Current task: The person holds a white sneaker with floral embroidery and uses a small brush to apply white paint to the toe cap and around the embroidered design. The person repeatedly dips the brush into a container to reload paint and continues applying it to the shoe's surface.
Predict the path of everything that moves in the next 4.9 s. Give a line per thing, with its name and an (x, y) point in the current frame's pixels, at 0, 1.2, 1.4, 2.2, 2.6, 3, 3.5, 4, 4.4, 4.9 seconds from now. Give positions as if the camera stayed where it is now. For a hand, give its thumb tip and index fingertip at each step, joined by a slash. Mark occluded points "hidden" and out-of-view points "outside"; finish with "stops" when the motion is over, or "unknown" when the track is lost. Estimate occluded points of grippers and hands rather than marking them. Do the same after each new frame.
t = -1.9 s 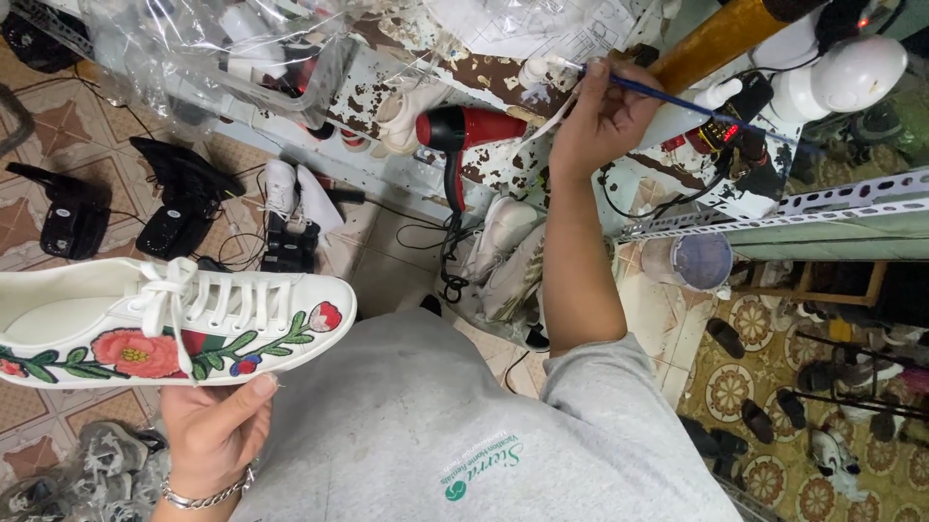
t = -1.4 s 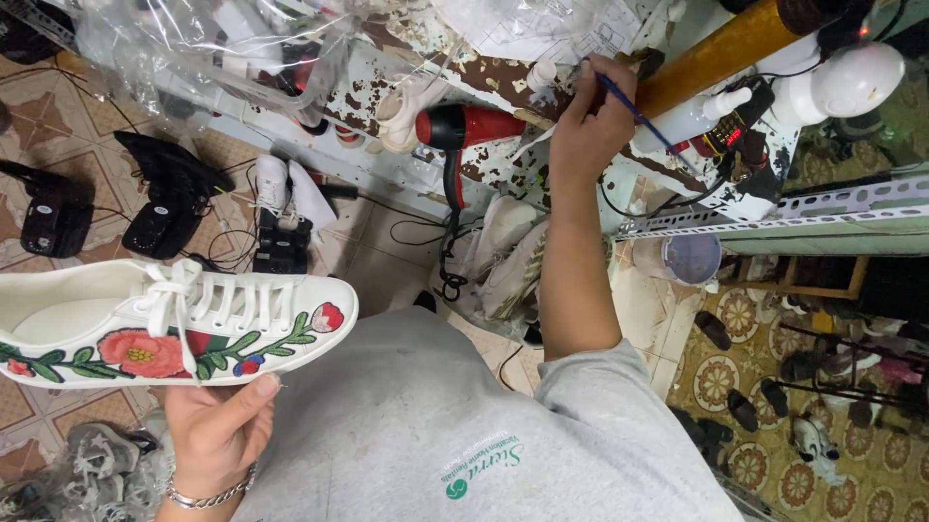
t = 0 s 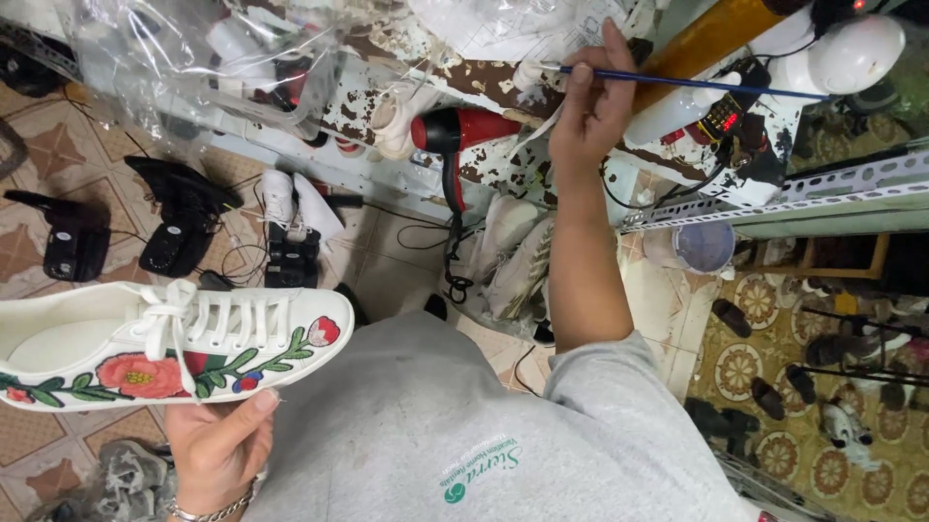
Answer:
white floral embroidered sneaker: (160, 345) (171, 363) (172, 365) (172, 359) (176, 355) (170, 361) (180, 367) (176, 377) (180, 375) (185, 369)
blue-handled paintbrush: (685, 83) (689, 114) (658, 80) (677, 88) (675, 82) (690, 105) (681, 103) (653, 95) (671, 80) (686, 88)
left hand: (270, 390)/(233, 328) (282, 406)/(237, 328) (282, 408)/(232, 329) (276, 403)/(229, 328) (280, 402)/(237, 327) (280, 403)/(219, 327) (291, 409)/(247, 340) (285, 416)/(240, 349) (281, 415)/(235, 342) (285, 411)/(240, 339)
right hand: (585, 71)/(608, 28) (602, 69)/(616, 54) (582, 57)/(592, 41) (584, 72)/(607, 39) (579, 73)/(598, 37) (602, 74)/(618, 55) (607, 64)/(617, 56) (608, 78)/(625, 54) (574, 74)/(591, 38) (596, 77)/(616, 46)

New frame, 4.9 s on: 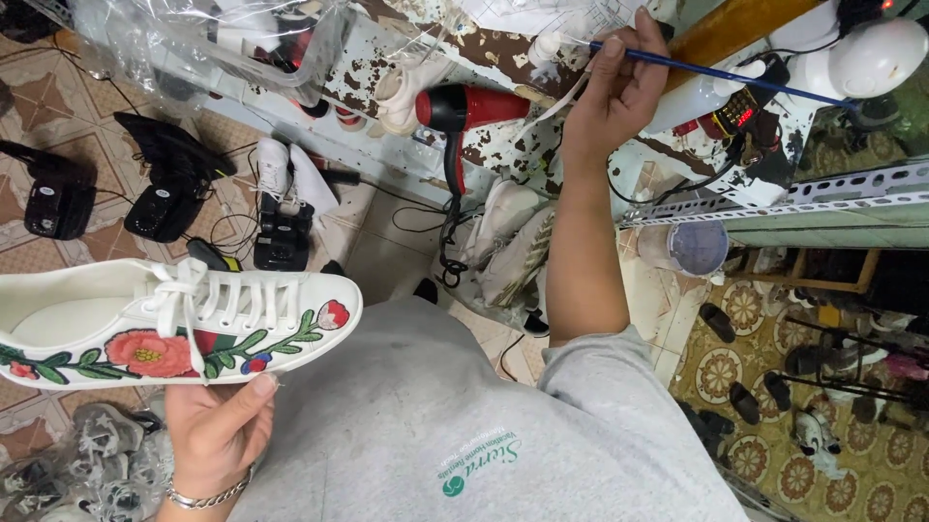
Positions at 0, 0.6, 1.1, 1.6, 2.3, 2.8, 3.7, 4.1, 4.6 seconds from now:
white floral embroidered sneaker: (165, 325) (167, 325) (172, 320) (163, 328) (129, 303) (101, 332) (94, 341) (96, 343) (96, 350)
blue-handled paintbrush: (708, 71) (706, 85) (670, 91) (679, 64) (506, 265) (476, 311) (464, 325) stops
left hand: (268, 375)/(225, 299) (272, 376)/(225, 299) (273, 373)/(235, 302) (273, 377)/(232, 304) (262, 329)/(204, 279) (256, 348)/(187, 300) (251, 354)/(188, 308) (253, 359)/(198, 315) (256, 368)/(198, 325)
right hand: (616, 53)/(640, 20) (622, 58)/(647, 31) (627, 75)/(648, 39) (623, 39)/(628, 18) (468, 258)/(482, 261) (394, 290)/(436, 295) (377, 300)/(414, 307) stops

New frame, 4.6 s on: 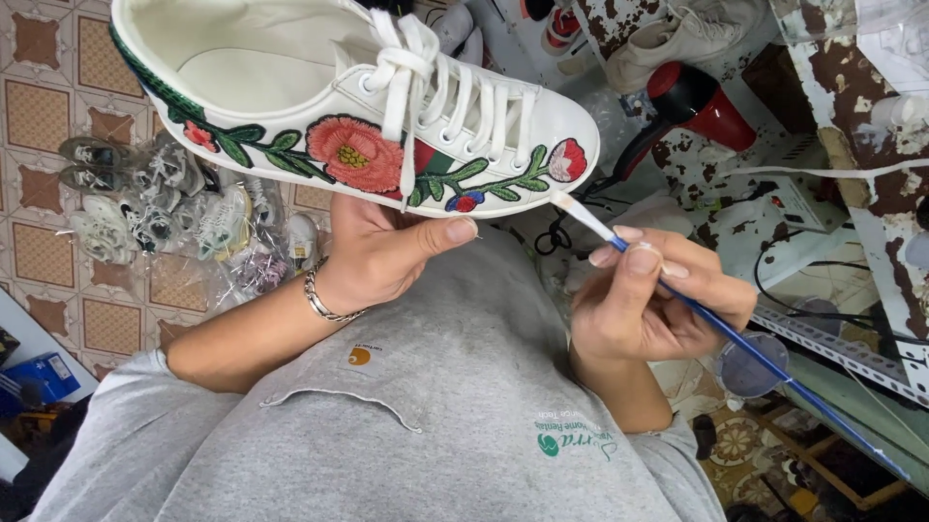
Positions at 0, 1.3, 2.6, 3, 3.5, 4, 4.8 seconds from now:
white floral embroidered sneaker: (363, 113) (344, 123) (330, 137) (331, 145) (328, 156) stops
blue-handled paintbrush: (726, 331) (729, 338) (747, 332) (753, 320) (751, 325) (739, 309) (716, 389)
left hand: (461, 223)/(450, 152) (455, 239)/(436, 158) (428, 261)/(391, 149) (417, 273)/(382, 150) (401, 280)/(382, 149) (393, 276)/(378, 153) (404, 269)/(399, 161)
right hand: (652, 250)/(666, 279) (658, 258)/(673, 285) (673, 281)/(701, 302) (671, 276)/(706, 299) (675, 292)/(714, 313) (658, 265)/(698, 289) (612, 298)/(650, 326)

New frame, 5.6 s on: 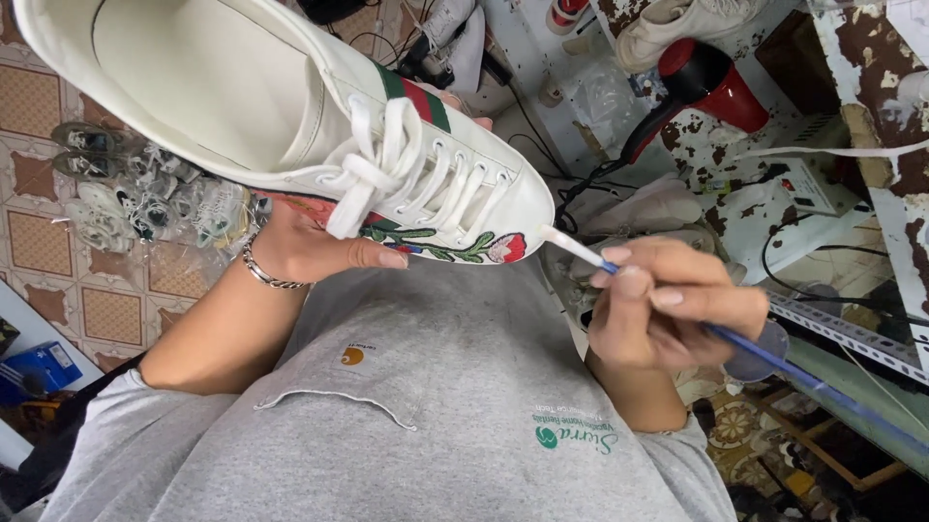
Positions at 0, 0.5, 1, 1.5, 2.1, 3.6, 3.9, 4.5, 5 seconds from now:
white floral embroidered sneaker: (312, 133) (310, 147) (319, 147) (334, 152) (334, 151) (343, 133) (340, 127) (362, 118) (357, 121)
blue-handled paintbrush: (740, 342) (749, 309) (757, 297) (747, 288) (754, 287) (748, 310) (747, 290) (733, 249) (733, 253)
left hand: (398, 256)/(390, 151) (405, 272)/(434, 195) (373, 278)/(408, 213) (391, 275)/(404, 110) (353, 257)/(397, 147) (409, 264)/(409, 230) (400, 259)/(403, 160) (393, 242)/(392, 116) (409, 249)/(402, 127)
right hand: (630, 269)/(674, 303) (657, 244)/(689, 274) (664, 232)/(694, 261) (656, 230)/(688, 259) (665, 232)/(698, 265) (653, 240)/(686, 274) (660, 226)/(693, 258) (603, 204)/(640, 227) (597, 206)/(630, 231)

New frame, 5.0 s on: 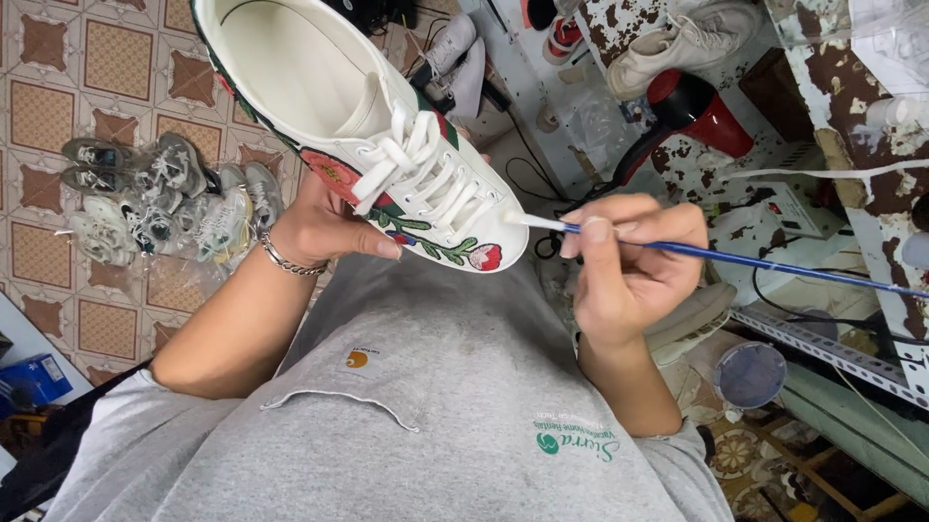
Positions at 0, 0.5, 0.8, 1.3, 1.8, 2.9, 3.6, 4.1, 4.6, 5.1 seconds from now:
white floral embroidered sneaker: (370, 133) (320, 47) (278, 29) (239, 3) (279, 32) (307, 40) (313, 34) (315, 41) (337, 30) (325, 45)
blue-handled paintbrush: (723, 257) (715, 237) (705, 237) (613, 247) (570, 251) (552, 311) (549, 309) (556, 303) (538, 316) (525, 324)
left hand: (415, 256)/(412, 140) (343, 127)/(341, 67) (250, 88)/(268, 32) (185, 48)/outside (199, 70)/(238, 8) (221, 70)/(269, 13) (227, 64)/(275, 12) (235, 75)/(274, 18) (292, 75)/outside (281, 90)/(236, 6)
right hand: (595, 212)/(627, 237) (645, 187)/(664, 212) (639, 195)/(654, 211) (525, 208)/(553, 223) (459, 207)/(503, 219) (449, 233)/(478, 258) (452, 230)/(479, 252) (451, 227)/(485, 245) (461, 243)/(485, 264) (441, 231)/(458, 263)

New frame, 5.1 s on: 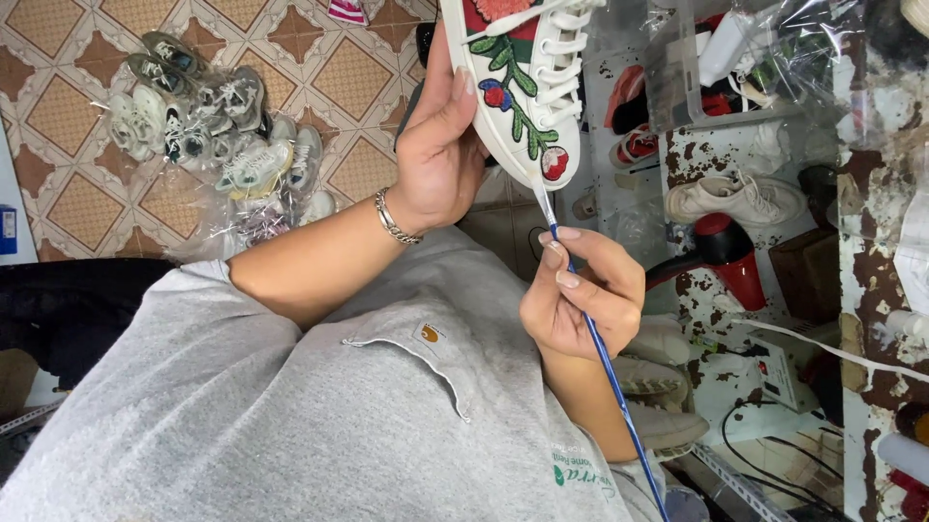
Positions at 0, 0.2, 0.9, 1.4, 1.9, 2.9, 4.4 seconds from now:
white floral embroidered sneaker: (517, 67) (512, 64) (498, 63) (498, 65) (499, 67) (493, 68) outside
blue-handled paintbrush: (604, 355) (590, 355) (570, 354) (585, 361) (589, 354) (569, 355) (794, 444)
left hand: (471, 83)/(461, 7) (464, 81)/(453, 6) (453, 90)/(436, 13) (454, 93)/(436, 12) (457, 97)/(435, 12) (452, 98)/(428, 14) outside
right hand: (555, 250)/(569, 281) (548, 255)/(559, 284) (532, 257)/(542, 285) (550, 271)/(564, 301) (541, 252)/(553, 282) (528, 253)/(540, 280) (754, 394)/(765, 406)

